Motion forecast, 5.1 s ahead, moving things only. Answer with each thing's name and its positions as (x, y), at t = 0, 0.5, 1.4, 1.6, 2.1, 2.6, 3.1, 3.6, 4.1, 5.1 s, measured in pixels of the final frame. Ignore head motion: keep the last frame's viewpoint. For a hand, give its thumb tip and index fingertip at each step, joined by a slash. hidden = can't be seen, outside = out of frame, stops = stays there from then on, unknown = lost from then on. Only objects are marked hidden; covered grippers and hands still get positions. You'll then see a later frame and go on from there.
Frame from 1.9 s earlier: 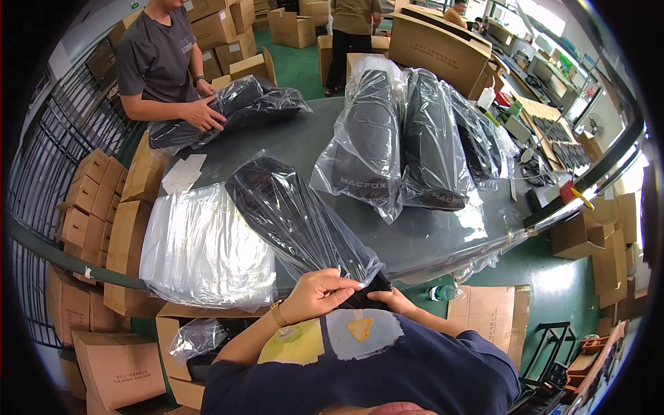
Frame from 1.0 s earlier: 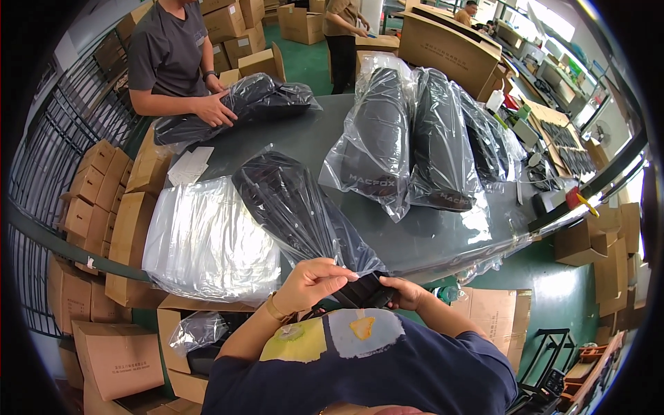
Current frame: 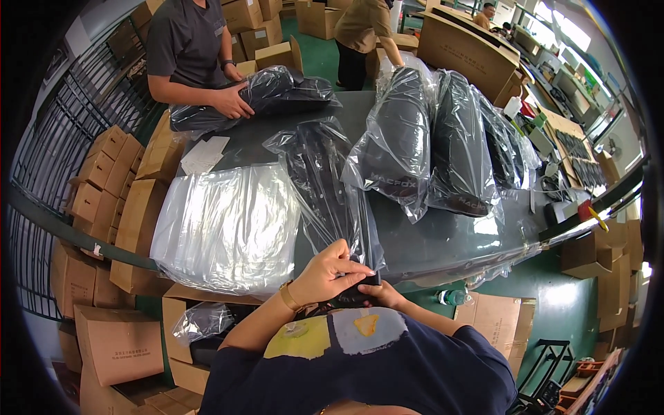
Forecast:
black bike seat: (332, 207) (325, 205) (327, 197) (328, 196) (327, 197) (327, 197) (327, 198) (324, 201) (326, 153) (329, 149)
clear plastic seat bag: (328, 195) (321, 191) (326, 189) (327, 188) (329, 189) (325, 189) (326, 190) (323, 192) (326, 135) (325, 124)
left hand: (361, 278)/(370, 272) (348, 283)/(357, 275) (355, 287)/(364, 281) (353, 291)/(361, 282) (345, 291)/(352, 282) (345, 291)/(353, 282) (346, 290)/(352, 282) (343, 292)/(351, 281) (319, 298)/(324, 291) (126, 387)/(129, 156)

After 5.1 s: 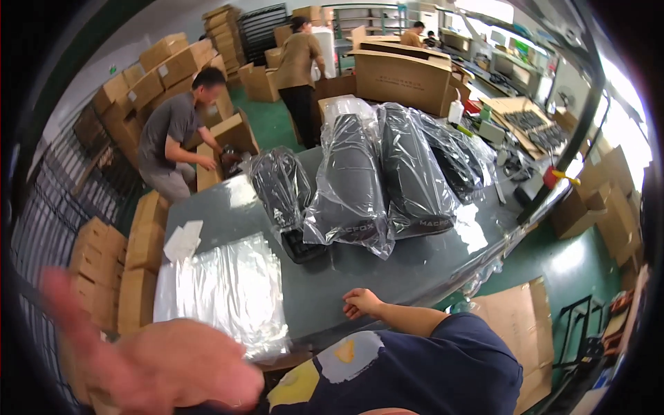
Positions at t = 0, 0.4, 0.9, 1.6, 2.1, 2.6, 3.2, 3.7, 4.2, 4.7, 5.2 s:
black bike seat: outside outside outside outside outside outside outside outside outside (230, 363) (311, 303)
crumpled clear plastic bag: (219, 395) (219, 395) (219, 395) (219, 395) (219, 398) (232, 409) (250, 405) (235, 401) (225, 405) outside (283, 377)
right hand: (347, 300)/(344, 299) (349, 296)/(346, 295) (351, 297)/(352, 299) (305, 320)/(305, 320) (315, 305)/(320, 308) (312, 302)/(317, 305) (313, 300)/(318, 304) (311, 303)/(316, 307) (302, 318)/(307, 320) (250, 267)/(248, 299) (376, 291)/(344, 284)

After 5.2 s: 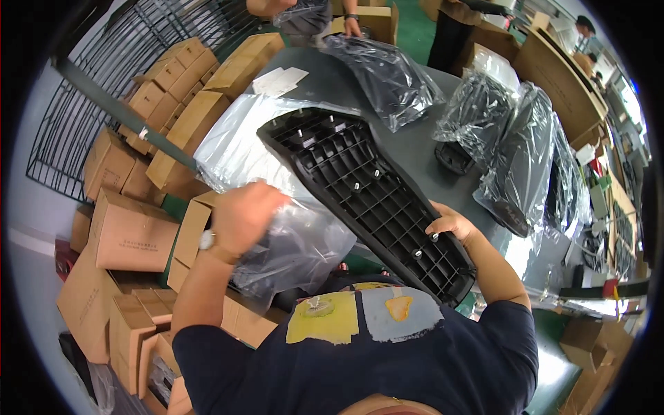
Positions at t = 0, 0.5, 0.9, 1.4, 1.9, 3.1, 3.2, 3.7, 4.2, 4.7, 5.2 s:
black bike seat: (368, 197) (390, 196) (383, 182) stops
crumpled clear plastic bag: (293, 249) (177, 220) (235, 239) (269, 210) (279, 171) (295, 217) (298, 220) (293, 238) (403, 178) (364, 184) (178, 260)
left hand: (274, 204)/(279, 202) (115, 233)/(116, 227) (194, 205)/(200, 211) (250, 164)/(253, 165) (276, 139)/(273, 142) (310, 224)/(311, 210) (313, 221)/(308, 209) (252, 264)/(282, 247) (252, 276)/(262, 274) (220, 257)/(228, 260) (104, 287)/(105, 272)
right hand: (432, 231)/(408, 203) (442, 234)/(430, 208) (377, 179)/(371, 167) (284, 243)/(279, 214) (331, 215)/(315, 186) (319, 233)/(308, 237) (318, 230)/(309, 242) (307, 224)/(302, 244) (512, 100)/(499, 108) (515, 102)/(507, 98) (352, 207)/(360, 188)

